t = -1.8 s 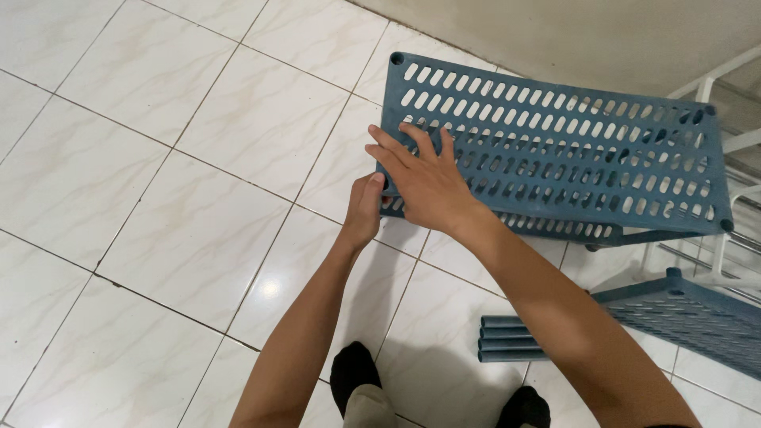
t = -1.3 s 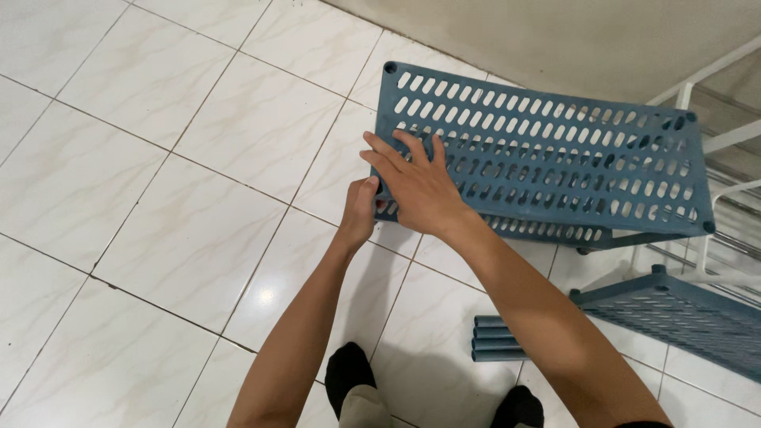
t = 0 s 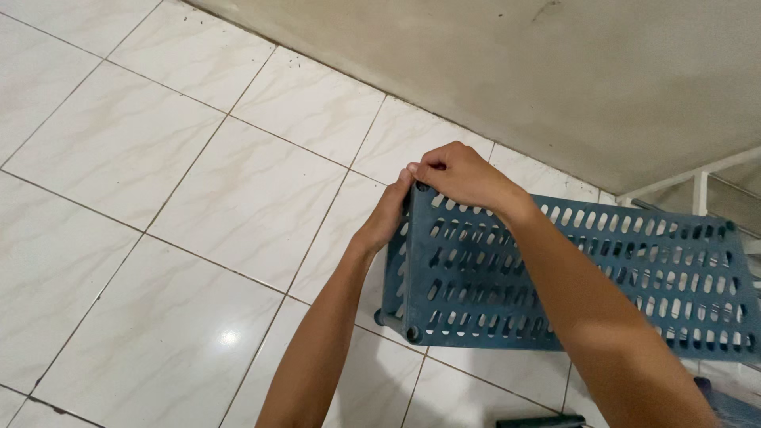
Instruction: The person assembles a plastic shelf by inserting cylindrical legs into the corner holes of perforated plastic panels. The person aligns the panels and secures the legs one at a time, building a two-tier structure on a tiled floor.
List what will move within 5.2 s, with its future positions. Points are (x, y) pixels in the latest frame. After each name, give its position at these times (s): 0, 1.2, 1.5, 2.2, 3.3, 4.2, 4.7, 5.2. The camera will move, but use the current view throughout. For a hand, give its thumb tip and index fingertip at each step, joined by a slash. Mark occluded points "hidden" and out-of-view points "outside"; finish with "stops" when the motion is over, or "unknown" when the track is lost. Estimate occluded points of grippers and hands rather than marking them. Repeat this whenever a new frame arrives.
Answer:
blue perforated plastic shelf unit: (577, 276) (568, 283) (562, 282) (560, 281) (574, 283) (586, 285) (587, 294) (583, 290)
left hand: (403, 169)/(431, 175) (398, 188)/(424, 189) (407, 200)/(429, 183) (407, 200)/(424, 177) (427, 209)/(426, 213) (422, 187)/(432, 217) (418, 195)/(431, 220) (411, 191)/(417, 216)
right hand: (411, 169)/(418, 182) (407, 173)/(412, 181) (407, 175)/(420, 186) (412, 177)/(422, 190) (420, 184)/(435, 199) (430, 176)/(437, 195) (429, 177)/(434, 198) (425, 176)/(430, 196)

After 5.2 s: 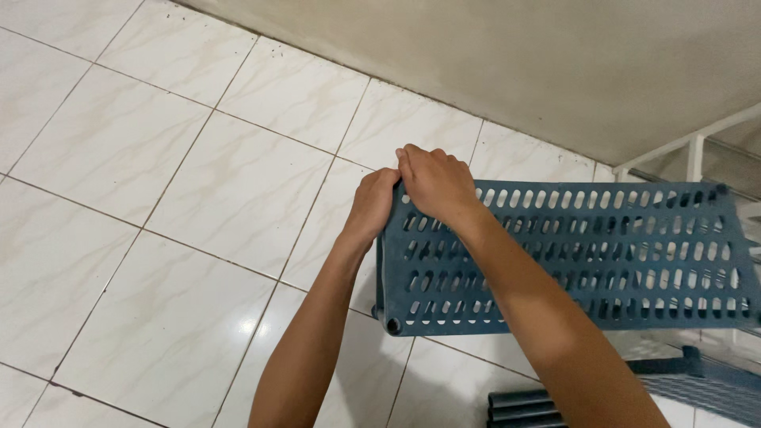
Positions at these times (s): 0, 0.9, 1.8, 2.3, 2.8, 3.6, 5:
blue perforated plastic shelf unit: (561, 256) (577, 255) (591, 292) (582, 269) (592, 267) (592, 267) (553, 258)
blue cylindrical plastic leg: (526, 397) (526, 397) (526, 397) (526, 397) (526, 397) (531, 377) outside
left hand: (392, 170)/(401, 195) (389, 169)/(396, 176) (545, 340)/(551, 269) (521, 308)/(534, 249) (556, 341)/(585, 331) (526, 405)/(522, 383) (558, 309)/(580, 281)
right hand: (402, 153)/(411, 174) (414, 168)/(418, 146) (605, 356)/(590, 276) (630, 325)/(621, 270) (593, 372)/(581, 356) (570, 393)/(554, 372) outside

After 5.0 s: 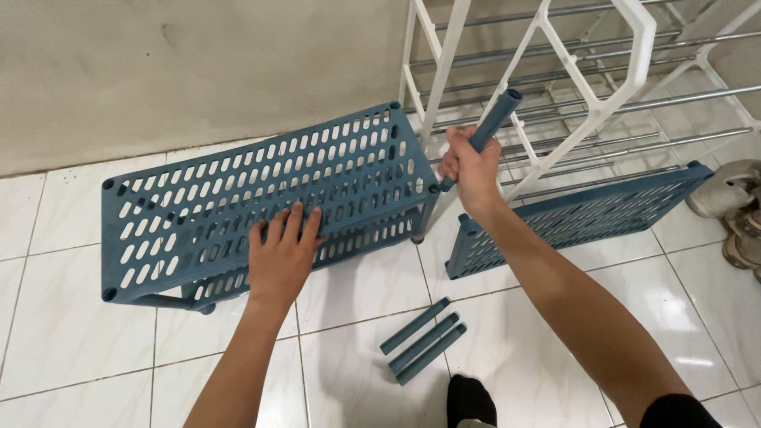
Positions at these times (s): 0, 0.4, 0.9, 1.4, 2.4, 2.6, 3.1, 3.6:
blue perforated plastic shelf unit: (271, 204) (270, 207) (264, 213) (254, 253) (247, 252) (248, 256) (254, 252) (254, 252)
blue cylindrical plastic leg: (482, 138) (455, 135) (435, 155) (456, 129) (413, 125) stops
left hand: (319, 239)/(314, 210) (324, 235)/(310, 215) (357, 207)/(339, 181) (343, 218)/(327, 214) (390, 206)/(376, 171) stops
right hand: (452, 131)/(464, 147) (428, 128)/(442, 149) (416, 162)/(418, 140) (431, 119)/(440, 134) (388, 127)/(407, 151) (386, 130)/(410, 150) (387, 127)/(402, 151) (390, 128)/(412, 147)

